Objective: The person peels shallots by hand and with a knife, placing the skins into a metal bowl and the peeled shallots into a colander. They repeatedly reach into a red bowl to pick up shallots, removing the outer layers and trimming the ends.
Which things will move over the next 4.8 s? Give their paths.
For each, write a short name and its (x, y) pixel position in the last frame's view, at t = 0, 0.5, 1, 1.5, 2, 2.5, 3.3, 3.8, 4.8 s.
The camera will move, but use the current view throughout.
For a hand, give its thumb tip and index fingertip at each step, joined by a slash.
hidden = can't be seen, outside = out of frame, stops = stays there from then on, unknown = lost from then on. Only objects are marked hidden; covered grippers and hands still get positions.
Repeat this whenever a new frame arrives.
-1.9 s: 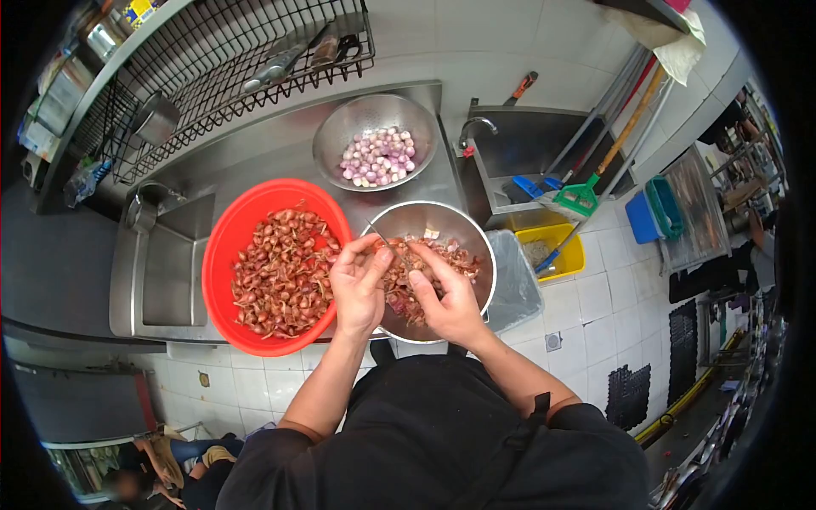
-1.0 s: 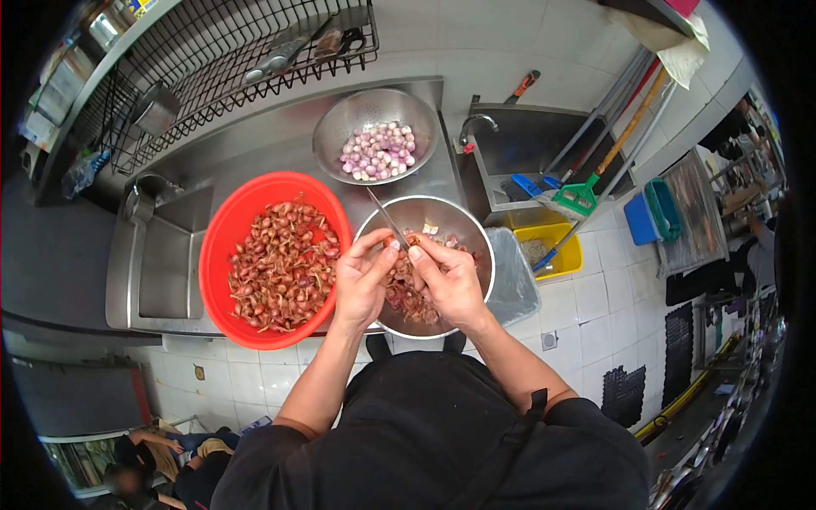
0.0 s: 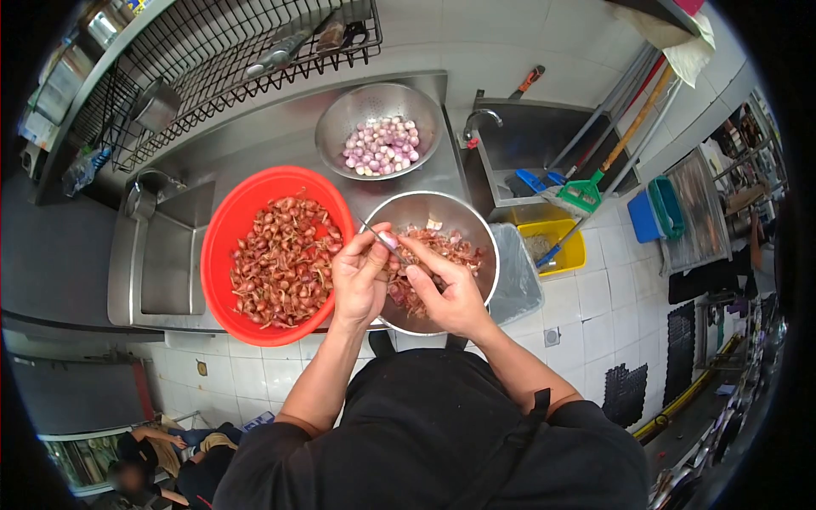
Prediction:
small paring knife: (391, 250) (413, 241) (410, 255) (404, 249) (406, 238) (400, 261) (406, 257) (435, 237) (427, 253)
small purple shallot: (388, 240) (395, 246) (390, 245) (390, 246) (392, 248) (398, 254) (388, 257) (384, 249) hidden
left hand: (380, 244)/(385, 223) (392, 252)/(392, 229) (387, 252)/(385, 225) (384, 251)/(386, 226) (383, 249)/(392, 224) (398, 260)/(391, 234) (390, 265)/(382, 241) (370, 247)/(381, 226) (255, 258)/(253, 253)
right hand: (410, 268)/(403, 235) (427, 256)/(420, 231) (413, 266)/(402, 236) (414, 261)/(402, 235) (422, 255)/(410, 237) (420, 274)/(414, 239) (413, 267)/(402, 242) (438, 250)/(432, 227) (437, 264)/(438, 261)

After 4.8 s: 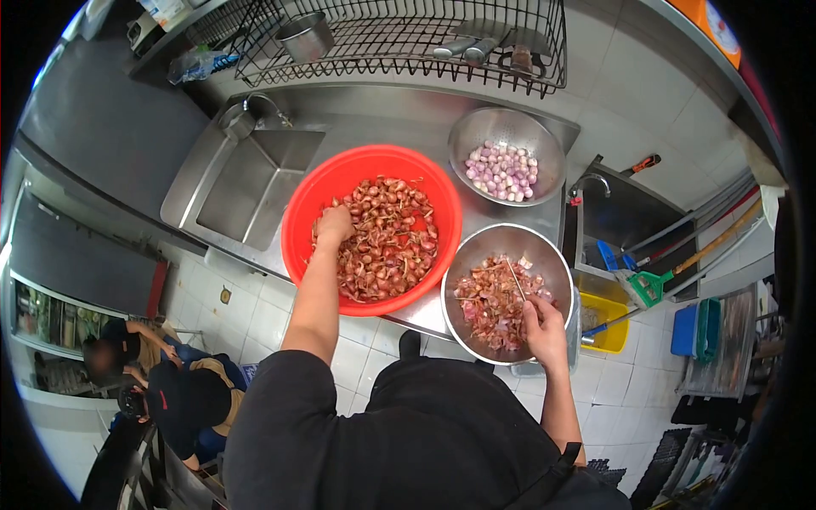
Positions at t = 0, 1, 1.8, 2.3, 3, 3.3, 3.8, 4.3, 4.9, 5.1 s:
small paring knife: (520, 288) (502, 279) (519, 279) (522, 270) (517, 296) (515, 283) (528, 269) (534, 282) (512, 295) (516, 292)
plump reddish shallot: hidden (414, 231) (509, 282) (509, 283) (501, 272) (504, 281) (515, 277) (505, 269) (503, 275) (507, 278)
left hand: (345, 222)/(344, 217) (418, 226)/(413, 218) (507, 286)/(505, 268) (501, 280)/(512, 264) (494, 273)/(504, 257) (506, 281)/(506, 259) (504, 274)/(514, 257) (494, 268)/(508, 252) (498, 273)/(508, 257) (502, 276)/(513, 267)
right hand: (527, 302)/(525, 299) (510, 302)/(504, 293) (522, 302)/(530, 272) (533, 288)/(519, 272) (522, 306)/(529, 278) (521, 305)/(531, 273) (536, 291)/(528, 272) (542, 295)/(543, 280) (523, 313)/(532, 287) (525, 309)/(536, 279)

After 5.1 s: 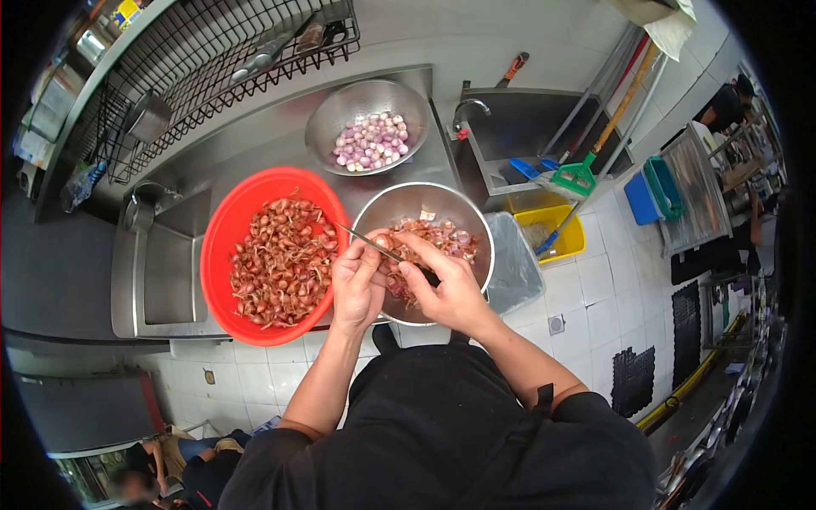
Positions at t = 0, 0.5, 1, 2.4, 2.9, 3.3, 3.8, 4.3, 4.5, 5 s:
small paring knife: (388, 252) (406, 230) (393, 236) (407, 211) (388, 232) (406, 213) (393, 236) (405, 217) (413, 215) (406, 237)
left hand: (372, 243)/(383, 229) (378, 248)/(386, 233) (385, 242)/(389, 230) (372, 234)/(377, 208) (379, 234)/(377, 219) (377, 233)/(378, 211) (390, 239)/(385, 217) (372, 242)/(373, 215) (366, 240)/(365, 216) (361, 240)/(363, 218)
right hand: (405, 264)/(403, 230) (422, 246)/(414, 225) (413, 257)/(405, 226) (418, 229)/(410, 212) (404, 249)/(400, 220) (423, 235)/(418, 214) (411, 251)/(399, 225) (422, 233)/(411, 217) (427, 229)/(419, 226) (414, 245)/(424, 241)

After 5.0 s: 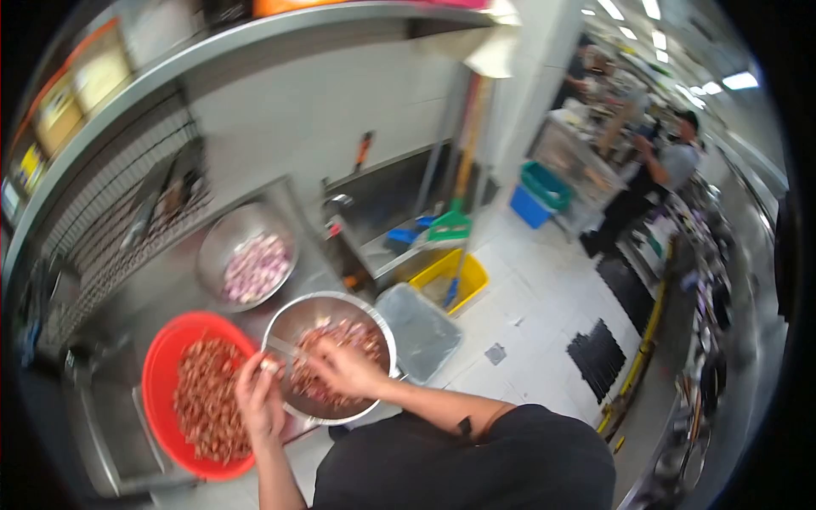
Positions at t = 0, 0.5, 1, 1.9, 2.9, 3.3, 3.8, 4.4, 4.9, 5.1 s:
small paring knife: (301, 354) (278, 374) (272, 370) (275, 373) (286, 348) (274, 374) (302, 338) (339, 323) (310, 331) (305, 343)
left hand: (264, 370)/(260, 349) (267, 376)/(258, 354) (276, 376)/(262, 357) (270, 373)/(260, 356) (269, 371)/(258, 353) (275, 374)/(264, 358) (260, 363)/(254, 348) (298, 373)/(297, 347) (225, 377)/(226, 367) (221, 378)/(222, 371)
right hand: (309, 359)/(317, 352) (303, 381)/(293, 359) (296, 378)/(280, 361) (293, 382)/(281, 359) (299, 360)/(290, 346) (291, 380)/(277, 359) (313, 345)/(308, 336) (337, 332)/(343, 347) (323, 338)/(333, 346) (318, 353)/(326, 355)

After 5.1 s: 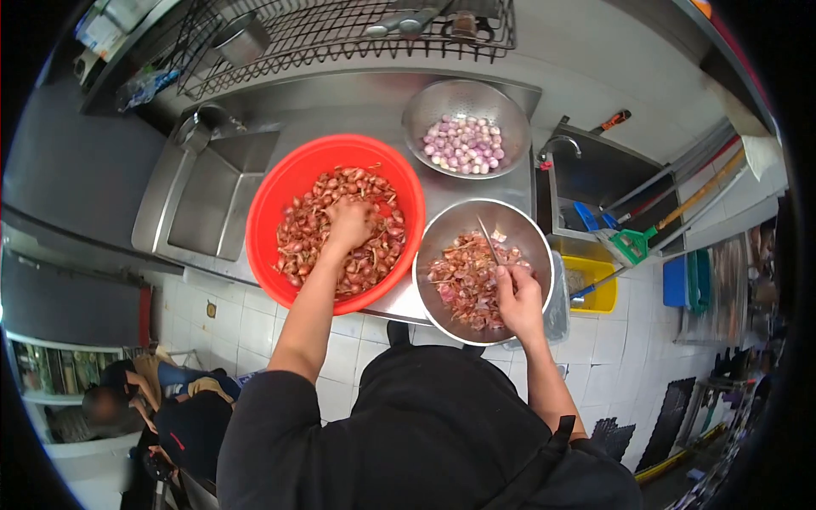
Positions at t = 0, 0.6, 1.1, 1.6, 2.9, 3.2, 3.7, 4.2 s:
small paring knife: (492, 250) (476, 254) (502, 238) (520, 231) (492, 252) (490, 243) (506, 246) (475, 264)
reddish shallot: hidden (465, 242) (495, 254) (511, 247) (484, 252) (479, 250) (477, 250) (470, 249)
left hand: (364, 218)/(368, 211) (462, 246)/(461, 230) (487, 259)/(487, 238) (461, 240)/(457, 235) (482, 255)/(477, 233) (477, 253)/(476, 230) (466, 250)/(477, 230) (469, 259)/(467, 237)
right hand: (499, 268)/(499, 274) (491, 275)/(495, 239) (512, 265)/(504, 244) (526, 255)/(513, 238) (500, 267)/(499, 243) (497, 264)/(492, 245) (517, 260)/(503, 243) (488, 282)/(492, 249)

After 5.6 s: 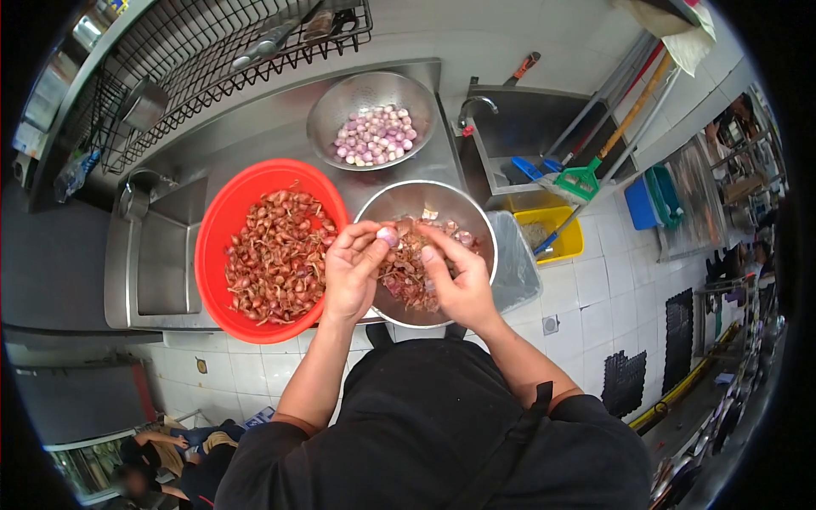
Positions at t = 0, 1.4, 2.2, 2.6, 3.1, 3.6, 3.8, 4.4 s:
small paring knife: (418, 240) (440, 247) (392, 252) (376, 262) (390, 231) (423, 240) (410, 247) (378, 239)
small brown shallot: hidden hidden (312, 246) (358, 255) (383, 246) (370, 235) stops
left hand: (379, 238)/(376, 220) (383, 239)/(378, 234) (315, 251)/(314, 235) (360, 256)/(354, 239) (381, 256)/(371, 239) (361, 240)/(364, 220) (362, 240)/(361, 229) (372, 244)/(361, 233)
right hand: (429, 247)/(425, 227) (439, 270)/(434, 250) (408, 266)/(403, 248) (391, 275)/(385, 243) (406, 254)/(398, 233) (440, 251)/(440, 228) (427, 260)/(427, 233) (392, 259)/(390, 225)

